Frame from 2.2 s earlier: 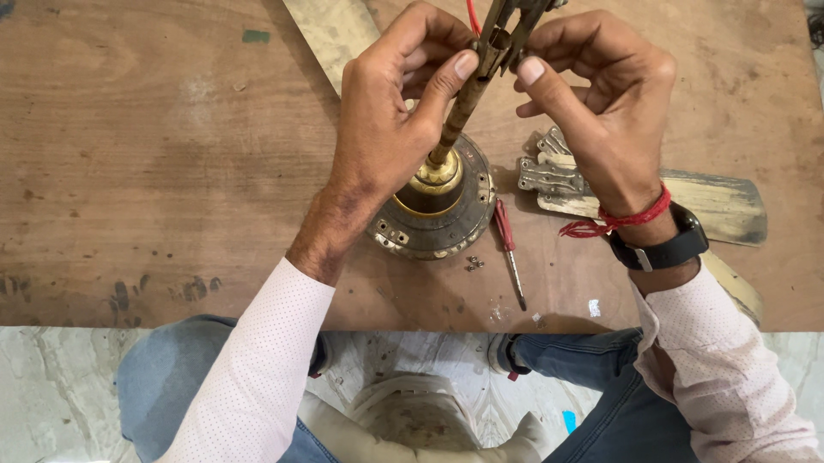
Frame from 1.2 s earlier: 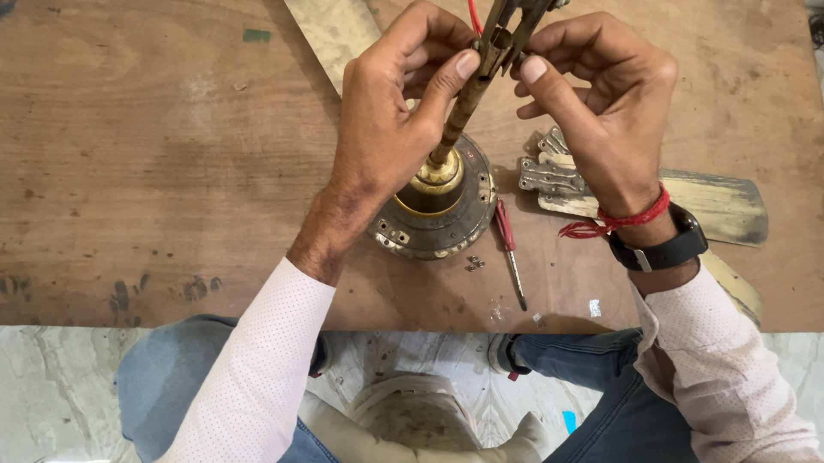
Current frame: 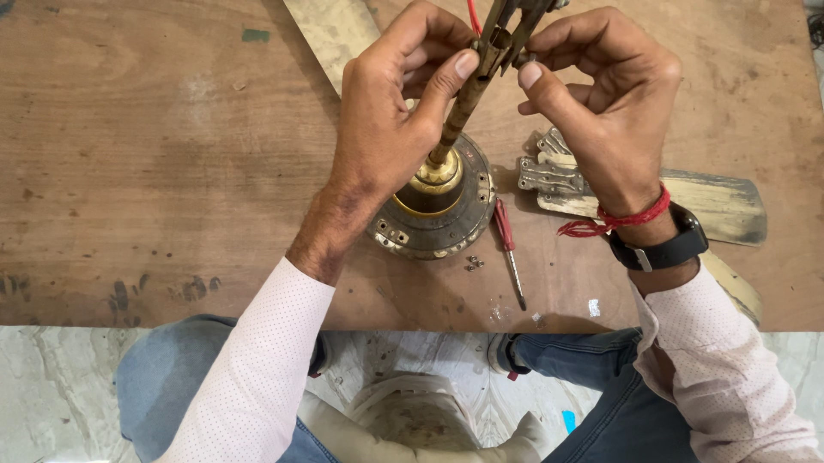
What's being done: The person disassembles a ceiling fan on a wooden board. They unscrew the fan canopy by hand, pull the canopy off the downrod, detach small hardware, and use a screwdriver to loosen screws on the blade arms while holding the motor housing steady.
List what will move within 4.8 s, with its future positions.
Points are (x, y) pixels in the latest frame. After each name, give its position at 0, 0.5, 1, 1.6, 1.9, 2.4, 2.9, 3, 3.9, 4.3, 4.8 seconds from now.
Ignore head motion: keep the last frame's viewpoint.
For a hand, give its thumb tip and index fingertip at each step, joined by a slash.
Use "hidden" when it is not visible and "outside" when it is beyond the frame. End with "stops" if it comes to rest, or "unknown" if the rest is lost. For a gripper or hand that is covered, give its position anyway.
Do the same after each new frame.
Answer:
metal bolt: (520, 58) (522, 59) (520, 57) (519, 55) (520, 57) (521, 58) (519, 58) (519, 58) (520, 59) (524, 59) (544, 33)
right hand: (528, 63)/(537, 38) (527, 64)/(538, 37) (526, 66)/(539, 39) (530, 65)/(542, 36) (528, 59)/(536, 39) (529, 56)/(540, 38) (532, 60)/(536, 45) (526, 59)/(535, 37) (533, 62)/(527, 43) (545, 59)/(534, 42) (578, 45)/(558, 36)

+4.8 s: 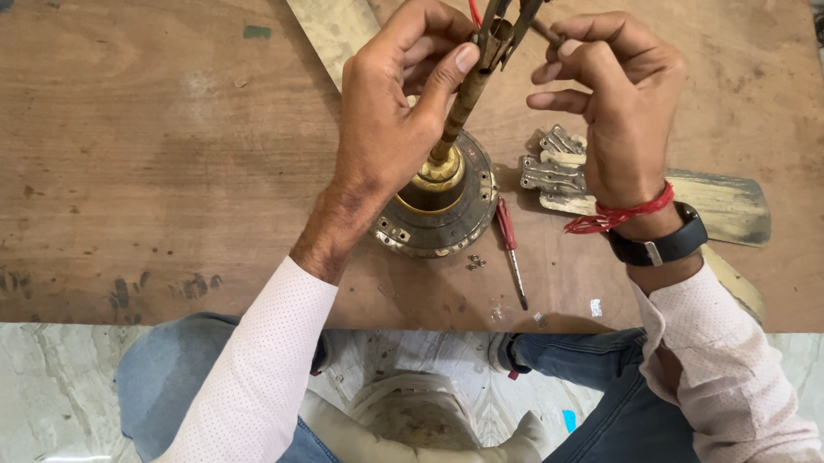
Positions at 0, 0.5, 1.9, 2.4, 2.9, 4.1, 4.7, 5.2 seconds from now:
dark metal shackle bracket: (515, 13) (518, 12) (476, 103) (432, 289) (430, 276) (440, 274) stops
metal bolt: (547, 33) (568, 17) hidden hidden hidden (483, 222) (483, 225) (480, 229)
small metal nut: (474, 37) (474, 38) (445, 19) (431, 33) (430, 127) (460, 224) stops
left hand: (469, 47)/(472, 37) (470, 48)/(473, 39) (443, 26)/(439, 9) (428, 43)/(424, 32) (422, 138)/(423, 128) (452, 229)/(455, 221) (454, 230)/(456, 223) (459, 233)/(461, 222)
right hand: (581, 45)/(561, 37) (564, 42)/(545, 21) (521, 131)/(502, 134) (452, 302)/(441, 297) (455, 293)/(440, 283) (493, 230)/(489, 215) (494, 233)/(491, 219) (496, 226)/(489, 242)

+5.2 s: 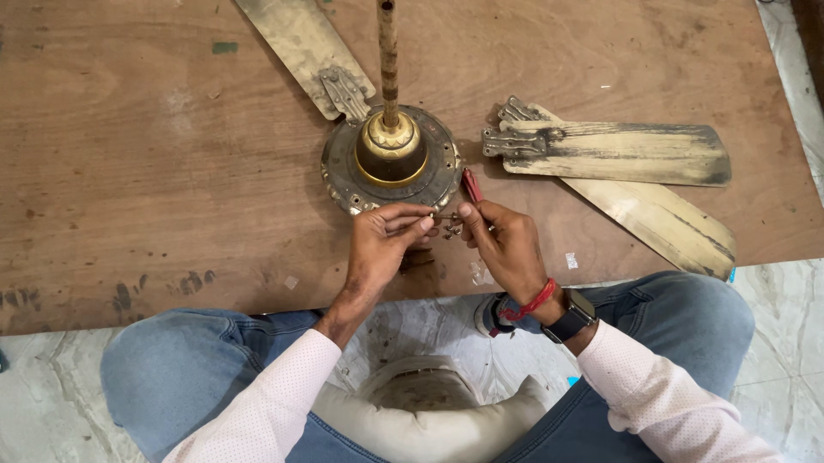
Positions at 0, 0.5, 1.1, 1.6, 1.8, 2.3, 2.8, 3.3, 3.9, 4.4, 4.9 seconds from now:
metal bolt: (447, 216) (448, 222) (442, 222) (454, 242) (449, 247) stops
small metal nut: (434, 213) (435, 218) (433, 220) (439, 231) (442, 235) (447, 244) stops
red-handled screwdriver: (476, 198) (476, 198) (476, 198) (476, 198) (476, 198) (476, 198) (479, 218) (476, 217) (484, 174) (489, 188) (481, 190)
left hand: (430, 222)/(433, 210) (433, 227)/(436, 208) (432, 226)/(436, 211) (437, 241)/(435, 221) (435, 240)/(433, 222) (433, 233)/(433, 219) (392, 148)/(365, 124) (413, 99)/(395, 92) (414, 128)/(410, 109) (411, 139)/(412, 116) (418, 177)/(402, 101)
right hand: (464, 211)/(462, 227) (469, 201)/(463, 242) (454, 217)/(450, 221) (463, 243)/(468, 241) (461, 247)/(467, 241) (459, 247)/(467, 238) (480, 222)/(494, 207) (483, 225)/(488, 195) (502, 181)/(496, 167) (466, 184)/(473, 195) (452, 191)/(462, 189)

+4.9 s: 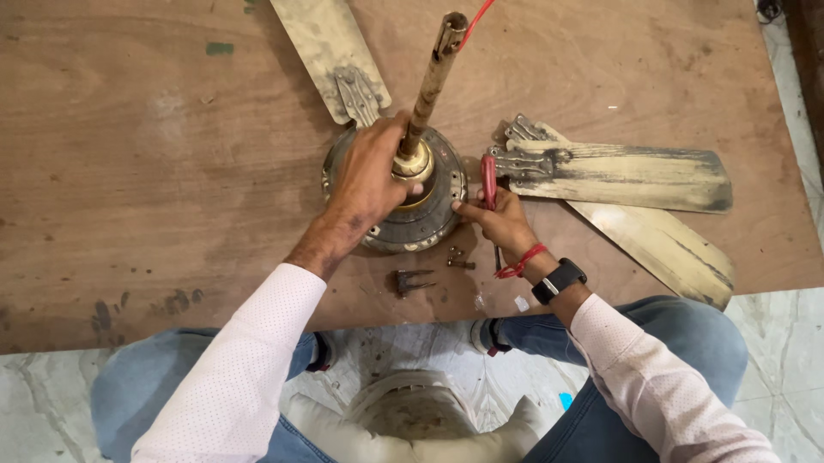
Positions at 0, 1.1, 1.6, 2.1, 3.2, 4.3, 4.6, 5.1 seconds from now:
red-handled screwdriver: (491, 208) (488, 211) (484, 211) (494, 192) (529, 22) (524, 41) (516, 52) (505, 54)
gold and brown dome canopy: (409, 170) (436, 85) (410, 10) (393, 86) (421, 45) (423, 93) (419, 73) (403, 52)
twisted red wire: (480, 15) (480, 15) (480, 15) (480, 15) (573, 3) (559, 60) (554, 48) (554, 62)
left hand: (425, 191)/(412, 115) (452, 140)/(393, 49) (457, 109)/(389, 13) (450, 132)/(398, 41) (462, 160)/(419, 57) (449, 155)/(407, 77) (450, 141)/(399, 63) (458, 129)/(384, 43)
right hand: (456, 205)/(466, 203) (453, 213)/(462, 202) (451, 212)/(466, 207) (479, 182)/(482, 192) (502, 59)/(495, 53) (491, 50)/(486, 42) (485, 62)/(486, 52) (481, 64)/(478, 53)

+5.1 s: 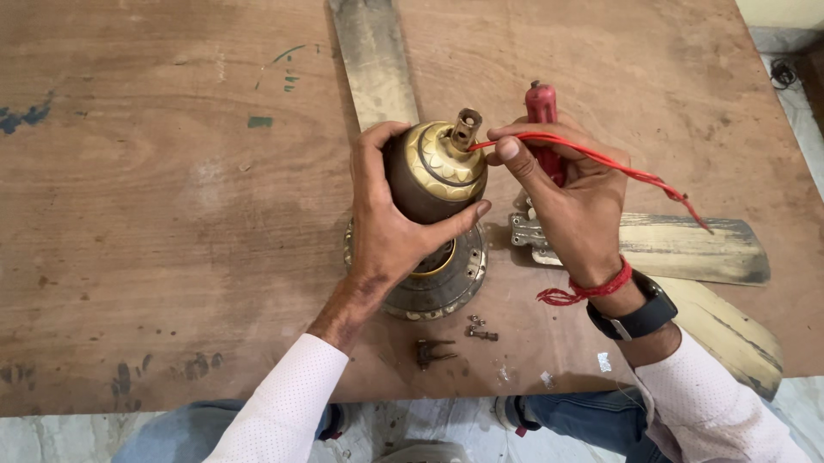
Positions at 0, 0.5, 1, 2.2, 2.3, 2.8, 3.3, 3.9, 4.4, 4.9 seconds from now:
red-handled screwdriver: (548, 154) (555, 146) (543, 144) (543, 139) (538, 142) (545, 147) (560, 142) (540, 286) (561, 226) (595, 125)
gold and brown dome canopy: (436, 171) (441, 179) (450, 186) (455, 186) (449, 182) (450, 168) (455, 148) (469, 146) (484, 157) (472, 150)
twisted red wire: (603, 158) (605, 144) (594, 138) (609, 118) (606, 117) (601, 150) (569, 65) (658, 113) (635, 166) (628, 154)
left hand: (483, 209)/(405, 126) (439, 209)/(398, 126) (488, 224)/(415, 141) (488, 235)/(441, 140) (491, 225)/(439, 127) (491, 212)/(441, 118) (506, 199)/(450, 103) (518, 199)/(458, 85) (519, 200)/(481, 94) (511, 195)/(467, 85)
right hand: (507, 146)/(503, 135) (514, 138)/(507, 131) (507, 141)/(495, 140) (511, 135)/(497, 140) (506, 138)/(493, 144) (499, 142)/(497, 127) (510, 142)/(516, 104) (487, 205)/(480, 196) (453, 209)/(446, 178) (546, 163)/(551, 97)

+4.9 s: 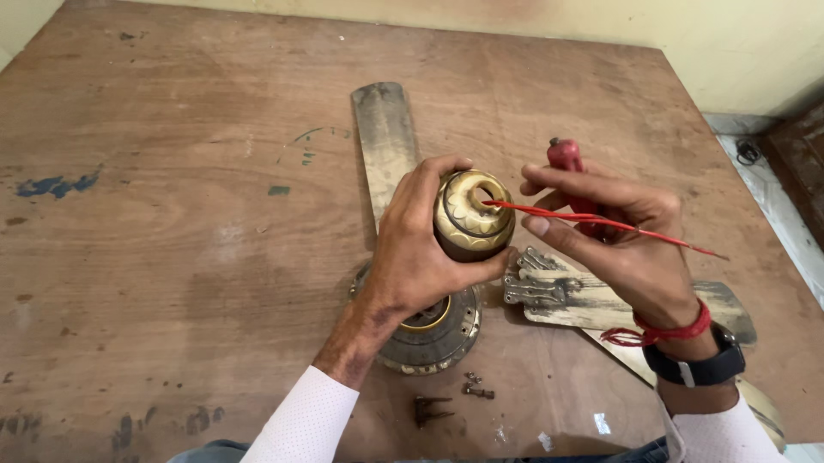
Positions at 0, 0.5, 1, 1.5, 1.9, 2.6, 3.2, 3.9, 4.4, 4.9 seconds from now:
red-handled screwdriver: (578, 195) (576, 199) (570, 193) (539, 278) (521, 328) (515, 327) hidden hidden (524, 201) (537, 211)
gold and brown dome canopy: (474, 215) (483, 232) (479, 218) (475, 201) (501, 226) (513, 237) (522, 217) (535, 239) (365, 146) (224, 187)
twisted red wire: (603, 221) (631, 192) (604, 216) (608, 120) (639, 215) (646, 205) (587, 210) (613, 242) (491, 190) (612, 114)
left hand: (509, 254)/(468, 163) (512, 270)/(486, 177) (521, 258)/(474, 164) (524, 240)/(460, 150) (544, 274)/(496, 166) (551, 297)/(512, 178) (575, 288)/(502, 156) (589, 314)/(533, 174) (494, 216)/(342, 105) (249, 165)/(192, 185)
right hand: (538, 226)/(539, 173) (527, 205)/(527, 189) (532, 208)/(525, 171) (500, 238)/(487, 215) (489, 254)/(485, 230) (496, 255)/(500, 218) (496, 247)/(497, 199) (499, 233)/(492, 220) (499, 221)/(489, 229) (515, 201)/(493, 212)

